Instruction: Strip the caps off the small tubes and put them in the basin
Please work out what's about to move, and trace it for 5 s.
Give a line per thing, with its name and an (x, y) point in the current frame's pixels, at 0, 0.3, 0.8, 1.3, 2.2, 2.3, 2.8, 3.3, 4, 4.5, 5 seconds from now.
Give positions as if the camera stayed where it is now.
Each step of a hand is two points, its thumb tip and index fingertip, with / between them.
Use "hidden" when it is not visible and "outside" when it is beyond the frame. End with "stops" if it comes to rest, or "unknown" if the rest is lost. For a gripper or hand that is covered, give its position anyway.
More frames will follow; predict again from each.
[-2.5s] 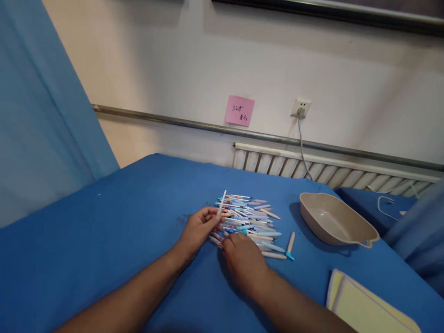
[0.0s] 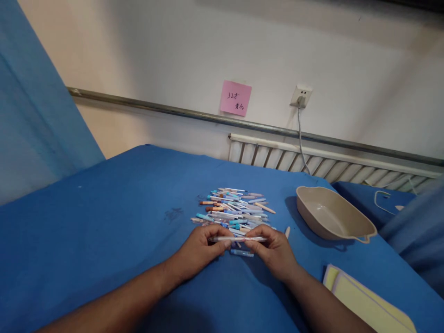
pale pen barrel with white refill: (226, 239) (234, 238) (235, 237) (233, 235) (231, 239) (231, 239) (235, 246) (236, 238) (326, 196) (323, 212) (327, 221)
pink patterned pen cap: (255, 239) (256, 238) (256, 238) (255, 239) (248, 241) (248, 241) (248, 244) (253, 229) (341, 192) (335, 210) (334, 221)
left hand: (233, 244)/(234, 244) (229, 229)/(233, 235) (232, 232)/(227, 239) (230, 229)/(229, 228) (232, 239)/(229, 239) (231, 240)/(230, 239) (234, 240)/(233, 238) (238, 245)/(235, 251) (323, 201)/(315, 202) (322, 213)/(317, 207) (325, 202)/(323, 202)
right hand: (246, 243)/(246, 242) (246, 239)/(245, 239) (247, 239)/(245, 238) (247, 239)/(245, 239) (245, 241)/(249, 251) (245, 240)/(249, 251) (251, 232)/(250, 243) (277, 213)/(260, 223) (246, 229)/(235, 223) unknown

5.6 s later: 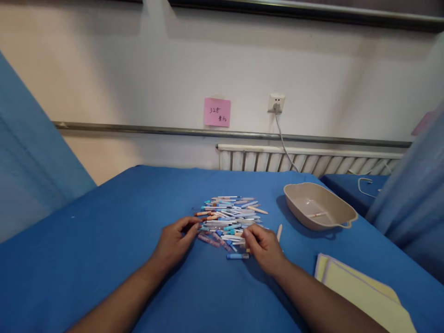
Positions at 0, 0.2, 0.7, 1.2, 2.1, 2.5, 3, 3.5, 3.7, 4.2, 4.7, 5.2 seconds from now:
left hand: (200, 225)/(202, 223) (203, 232)/(207, 231) (215, 244)/(220, 247) (213, 245)/(220, 249) (202, 233)/(207, 233) (200, 231)/(205, 232) (206, 237)/(213, 238) (205, 236)/(210, 236) (207, 239)/(213, 239) (206, 249)/(210, 251) (217, 255)/(222, 257) (219, 251)/(229, 241)
right hand: (245, 232)/(243, 241) (253, 228)/(251, 237) (252, 237)/(251, 242) (258, 244)/(257, 248) (256, 247)/(258, 254) (260, 246)/(261, 250) (261, 247)/(259, 248) (260, 243)/(257, 245) (262, 242)/(258, 246) (263, 245)/(257, 248) (262, 250)/(256, 250) (261, 249)/(256, 250)

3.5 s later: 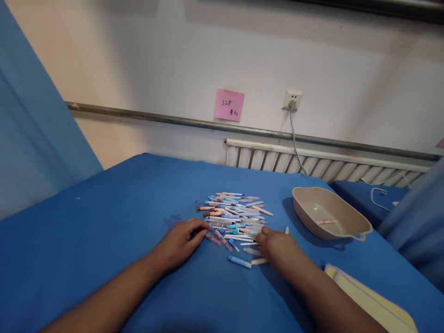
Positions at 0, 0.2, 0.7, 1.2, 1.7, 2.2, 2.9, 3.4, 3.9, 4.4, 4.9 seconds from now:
white pen refill: hidden hidden hidden hidden hidden (253, 234) (269, 218) (268, 219) (267, 222) (265, 225) (263, 228)
left hand: (208, 231)/(214, 232) (210, 235)/(216, 235) (208, 245)/(212, 247) (219, 252)/(224, 255) (222, 249)/(233, 240) (226, 243)/(229, 245) (237, 238)/(236, 240) (231, 229)/(230, 234) (222, 220)/(216, 219) (238, 239)/(234, 243) (239, 242)/(235, 243)
right hand: (264, 245)/(261, 246) (266, 244)/(262, 247) (267, 247)/(261, 249) (266, 253)/(260, 252) (265, 251)/(259, 251) (263, 244)/(259, 243) (268, 213)/(269, 219) (266, 215)/(268, 222) (264, 218)/(266, 225) (262, 223)/(263, 226) (259, 225)/(260, 227)

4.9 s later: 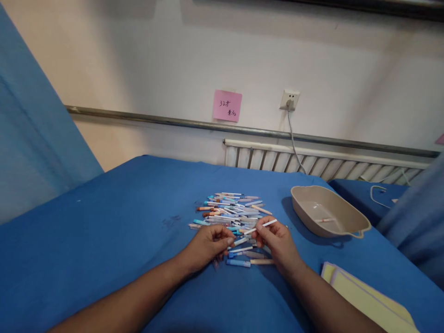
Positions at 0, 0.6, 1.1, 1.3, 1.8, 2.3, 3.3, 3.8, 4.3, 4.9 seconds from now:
white pen refill: (261, 227) (258, 228) (256, 234) (256, 233) (283, 208) (281, 210) (272, 217) stops
peach pen barrel: (263, 262) (263, 262) (263, 262) (263, 262) (263, 262) (273, 259) (223, 225) (221, 224) (224, 223) (232, 226)
left hand: (237, 241)/(234, 243) (237, 243)/(235, 244) (238, 241)/(233, 238) (240, 240)/(233, 239) (244, 254)/(246, 256) (270, 257)/(272, 260) (230, 230)/(228, 233) (224, 229)/(224, 232) (228, 224)/(222, 223) (229, 226)/(225, 224)
right hand: (256, 224)/(258, 227) (253, 228)/(255, 231) (248, 234)/(246, 240) (246, 235)/(244, 240) (277, 206)/(276, 208) (274, 207)/(272, 211) (265, 216)/(264, 219) (265, 215)/(263, 219) stops

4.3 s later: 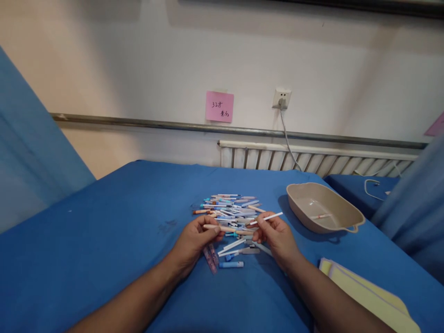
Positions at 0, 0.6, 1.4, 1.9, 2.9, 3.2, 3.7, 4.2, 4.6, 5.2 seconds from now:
white pen refill: (266, 218) (266, 220) (264, 222) (262, 223) (245, 238) (236, 236) (220, 222) (213, 211) (214, 214) (219, 217)
peach pen barrel: (219, 228) (227, 230) (227, 232) (231, 234) (233, 249) (221, 256) (214, 244) (205, 234) (204, 236) (205, 239)
left hand: (223, 228)/(217, 227) (225, 229)/(221, 228) (228, 230)/(222, 230) (230, 232)/(225, 235) (239, 247)/(239, 257) (234, 245)/(236, 250) (221, 227)/(227, 228) (213, 220)/(217, 218) (213, 220)/(218, 219) (219, 223)/(221, 223)
right hand: (258, 217)/(258, 222) (259, 219)/(258, 224) (256, 221)/(254, 226) (253, 224)/(249, 228) (251, 227)/(243, 232) (254, 225)/(246, 231) (239, 257)/(237, 262) (243, 250)/(240, 256) (267, 215)/(267, 220) (284, 222)/(290, 230)

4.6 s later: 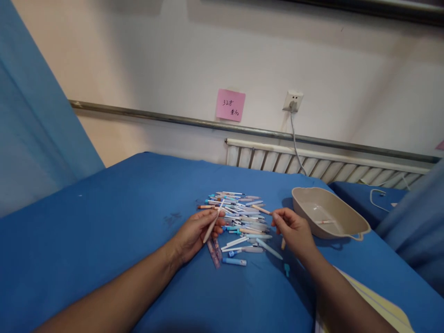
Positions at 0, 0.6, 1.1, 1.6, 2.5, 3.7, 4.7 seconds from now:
white pen refill: (220, 208) (225, 211) (225, 213) (226, 212) (225, 213) (209, 200) (197, 195)
peach pen barrel: (211, 228) (212, 231) (211, 233) (211, 232) (211, 233) (198, 220) (190, 215)
left hand: (219, 214)/(224, 214) (225, 217)/(226, 218) (226, 218)/(226, 220) (226, 218)/(226, 222) (226, 217)/(225, 220) (209, 205)/(211, 208) (199, 201)/(199, 202)
right hand: (273, 214)/(272, 219) (288, 223)/(293, 232) (260, 246)/(255, 248) (266, 231)/(263, 231) (269, 236)/(268, 239) (269, 233)/(265, 225) (259, 235)/(256, 239)

